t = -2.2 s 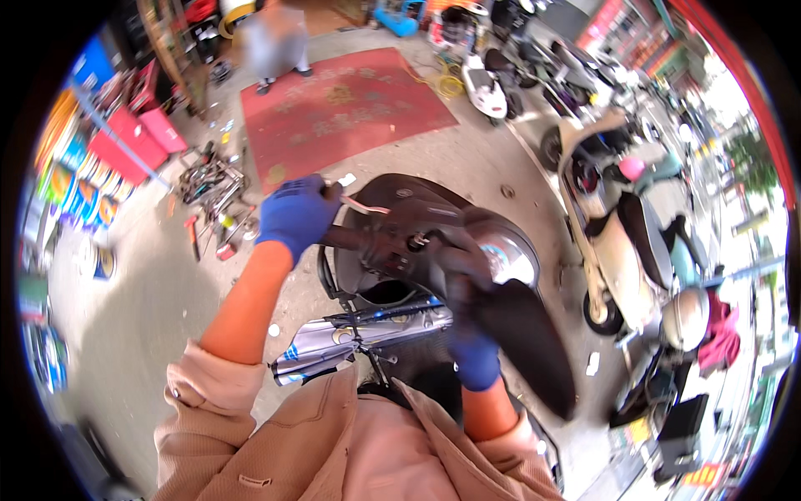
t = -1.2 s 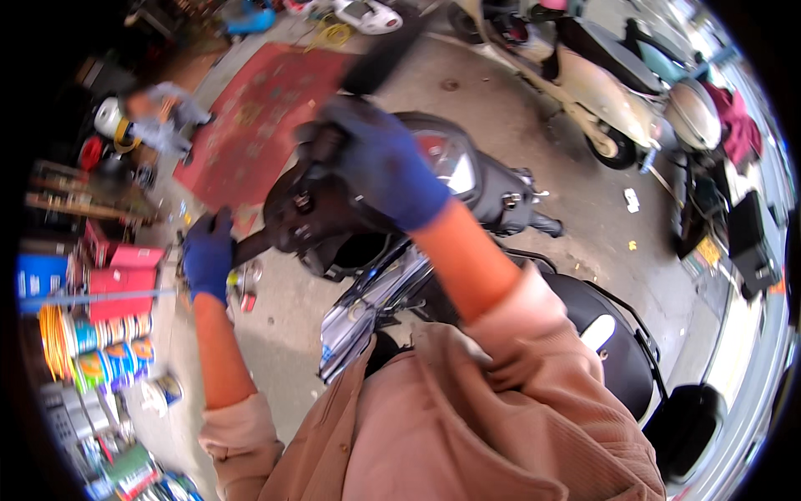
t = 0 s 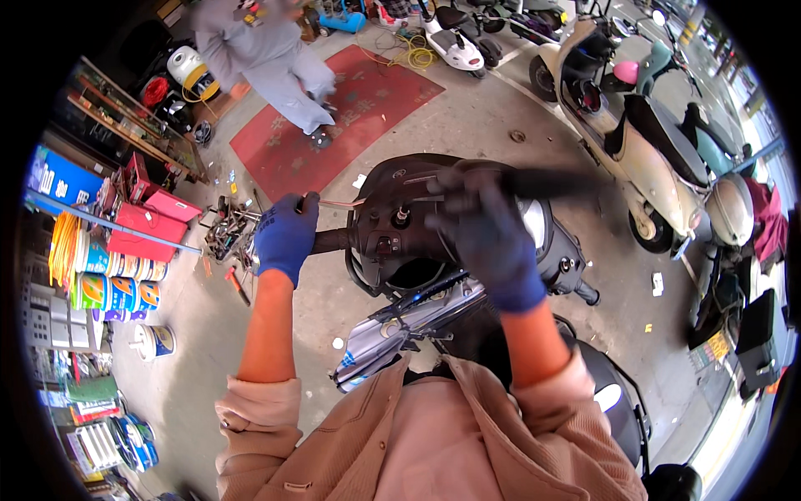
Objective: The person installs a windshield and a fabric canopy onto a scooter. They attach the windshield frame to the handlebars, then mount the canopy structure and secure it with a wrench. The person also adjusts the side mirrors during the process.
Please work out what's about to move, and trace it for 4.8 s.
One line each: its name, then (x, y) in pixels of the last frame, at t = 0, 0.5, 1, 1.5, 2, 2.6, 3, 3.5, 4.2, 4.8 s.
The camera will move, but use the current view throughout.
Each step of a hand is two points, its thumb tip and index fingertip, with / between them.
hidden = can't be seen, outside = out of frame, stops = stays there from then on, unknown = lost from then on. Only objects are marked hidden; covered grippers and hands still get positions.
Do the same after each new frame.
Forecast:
black side mirror: (544, 183) (279, 92) (606, 253) (604, 293) (602, 331) (585, 440) (618, 454) (628, 436) (632, 445) (632, 445)
black scooter handlebar with speedometer: (482, 225) (481, 215) (477, 220) (478, 219) (471, 209) (491, 216) (478, 214) (470, 231) stops
left hand: (313, 196)/(302, 210) (311, 193)/(300, 201) (310, 197)/(300, 203) (303, 192)/(296, 207) (311, 193)/(306, 204) (340, 258)/(338, 257) (348, 293)/(344, 286) (369, 340)/(360, 350) (328, 308)/(347, 313) (303, 413)/(306, 421)
right hand: (475, 185)/(453, 178) (336, 190)/(336, 165) (599, 250)/(580, 242) (542, 293)/(531, 289) (556, 327)/(547, 326) (559, 442)/(556, 442) (604, 447)/(600, 447) (612, 457)/(612, 458) (606, 384)/(609, 382) (471, 372)/(474, 370)

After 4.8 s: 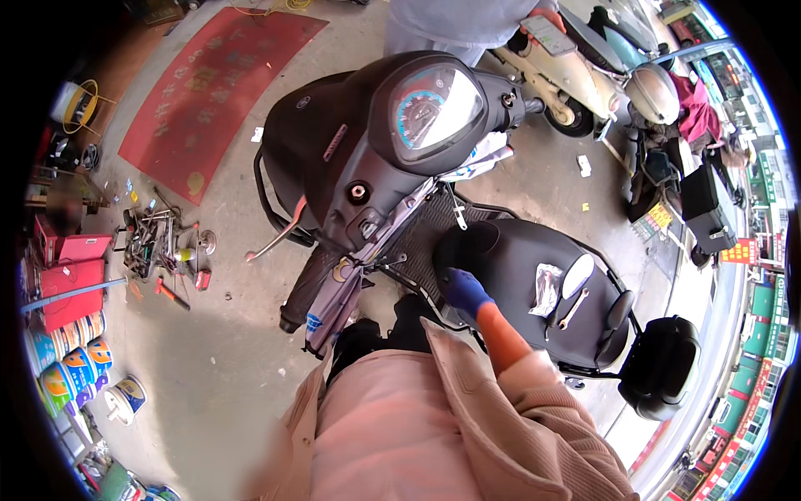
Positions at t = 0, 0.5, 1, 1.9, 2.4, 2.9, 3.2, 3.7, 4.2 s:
folded fabric canopy with windshield frame: (394, 228) (394, 228) (394, 228) (394, 228) (394, 228) (396, 208) (415, 219) (403, 238) (352, 278)
left hand: (289, 395)/(295, 401) (268, 416)/(275, 424) (306, 327)/(296, 321) (283, 313)/(278, 314) (282, 327)/(280, 330) (273, 349)/(273, 351) (278, 361)/(277, 364) (300, 351)/(301, 351) (268, 390)/(274, 389)
right hand: (440, 282)/(442, 279) (378, 270)/(377, 268) (379, 285)/(381, 281) (408, 286)/(406, 285) (436, 304)/(435, 304) (370, 210)/(379, 216) (394, 232)/(392, 229) (398, 231)/(395, 227) (344, 277)/(340, 271)

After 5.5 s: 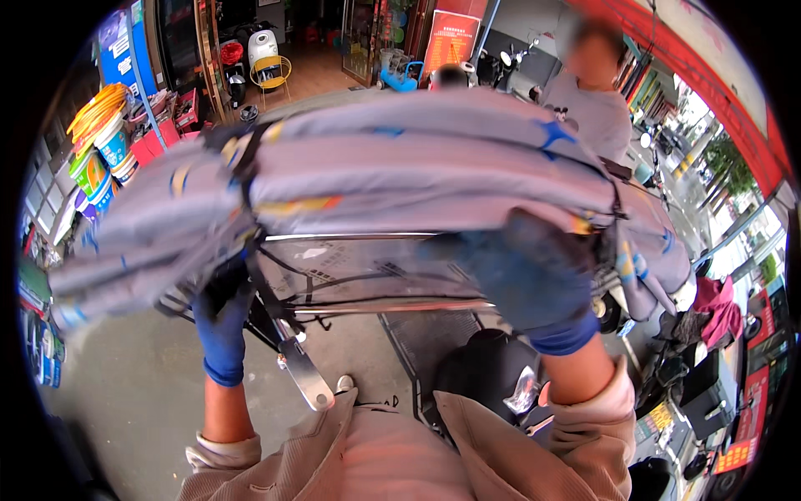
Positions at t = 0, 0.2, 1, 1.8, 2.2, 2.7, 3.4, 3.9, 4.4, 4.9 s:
folded fabric canopy with windshield frame: (388, 188) (328, 62) (463, 20) (502, 118) (498, 134) (463, 100) (534, 110) (511, 117) (480, 125) (461, 123)
left hand: (245, 287)/(238, 265) (245, 148)/(239, 123) (332, 25)/(325, 9) (360, 138)/(366, 126) (378, 155)/(382, 144) (389, 144)/(390, 131) (365, 119)/(363, 111) (372, 131)/(380, 125) (378, 153)/(378, 144) (392, 155)/(386, 140)
right hand: (541, 228)/(498, 197) (623, 39)/(544, 21) (649, 193)/(653, 179) (539, 183)/(547, 185) (536, 196)/(544, 198) (558, 188)/(551, 183) (553, 193)/(546, 189) (540, 199)/(537, 208) (535, 214)/(535, 219) (541, 214)/(541, 221)

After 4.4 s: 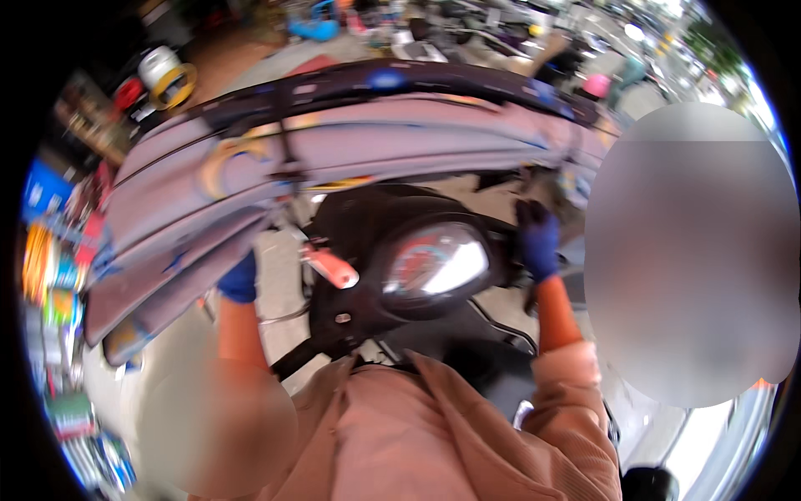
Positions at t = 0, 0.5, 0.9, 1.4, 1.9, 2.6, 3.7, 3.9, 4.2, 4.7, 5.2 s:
folded fabric canopy with windshield frame: (357, 138) (332, 146) (398, 138) (404, 131) (403, 133) (327, 146) (371, 134) (341, 139) (336, 147) (290, 154) (265, 184)
left hand: (248, 221)/(242, 208) (265, 218)/(245, 202) (247, 218)/(251, 198) (240, 214)/(245, 194) (238, 218)/(244, 198) (269, 218)/(259, 201) unknown
right hand: (515, 207)/(516, 211) (524, 210)/(525, 215) (540, 203)/(521, 217) (518, 205)/(517, 215) (519, 203)/(519, 211) (530, 203)/(527, 216) (526, 197)/(518, 206) (531, 207)/(529, 198) (558, 204)/(554, 202) (325, 265)/(342, 238) (309, 257)/(319, 259)

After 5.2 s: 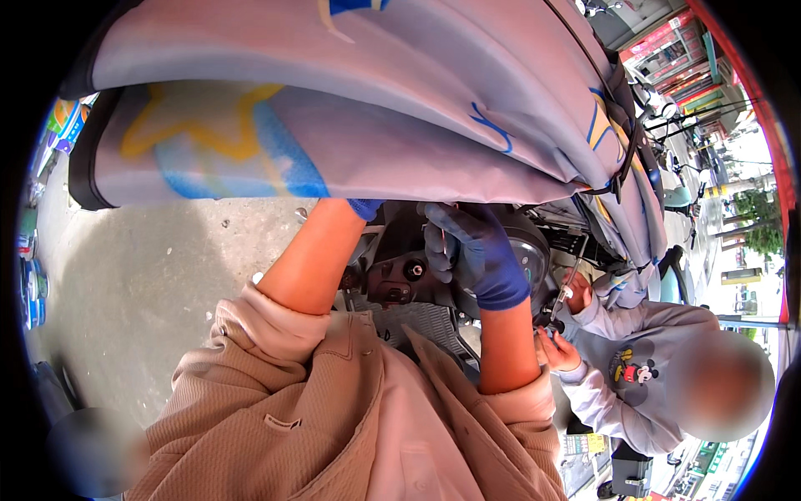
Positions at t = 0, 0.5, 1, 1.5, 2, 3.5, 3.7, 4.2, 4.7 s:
folded fabric canopy with windshield frame: (432, 106) (431, 100) (444, 103) (413, 122) (424, 102) (433, 144) (424, 144) (409, 146) (466, 65)
right hand: (435, 208)/(431, 212) (416, 220)/(434, 217) (420, 220)/(447, 201) (417, 230)/(409, 237) (426, 212)/(416, 226) (422, 180)/(413, 187) (410, 194)/(410, 192) (405, 192)/(409, 192) (441, 203)/(445, 189)

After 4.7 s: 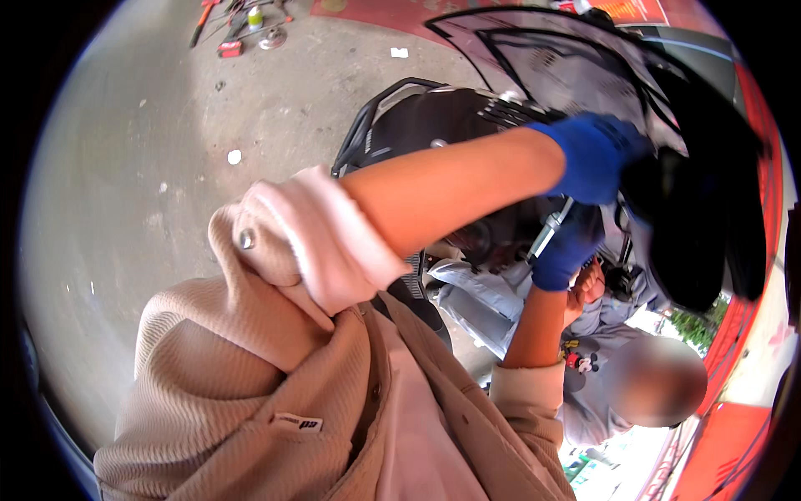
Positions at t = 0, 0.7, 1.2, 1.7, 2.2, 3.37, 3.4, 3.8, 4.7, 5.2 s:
folded fabric canopy with windshield frame: (670, 163) (648, 164) (646, 168) (645, 162) (647, 158) (659, 167) (660, 166) (662, 175) (585, 186) (579, 124)
left hand: (614, 187)/(636, 161) (636, 193)/(635, 184) (630, 196)/(633, 190) (634, 192)/(636, 188) (641, 180)/(633, 181) (641, 196)/(641, 189) (638, 196)/(639, 190) (620, 173)/(625, 165) (484, 162)/(507, 140) (476, 108)/(503, 90)
right hand: (565, 200)/(572, 192) (578, 236)/(582, 242) (562, 226)/(570, 237) (565, 212)/(575, 219) (589, 228)/(593, 238) (596, 247)/(608, 240) (598, 246)/(609, 240) (604, 236)/(614, 227) (553, 238)/(570, 230) (524, 289)/(542, 276)

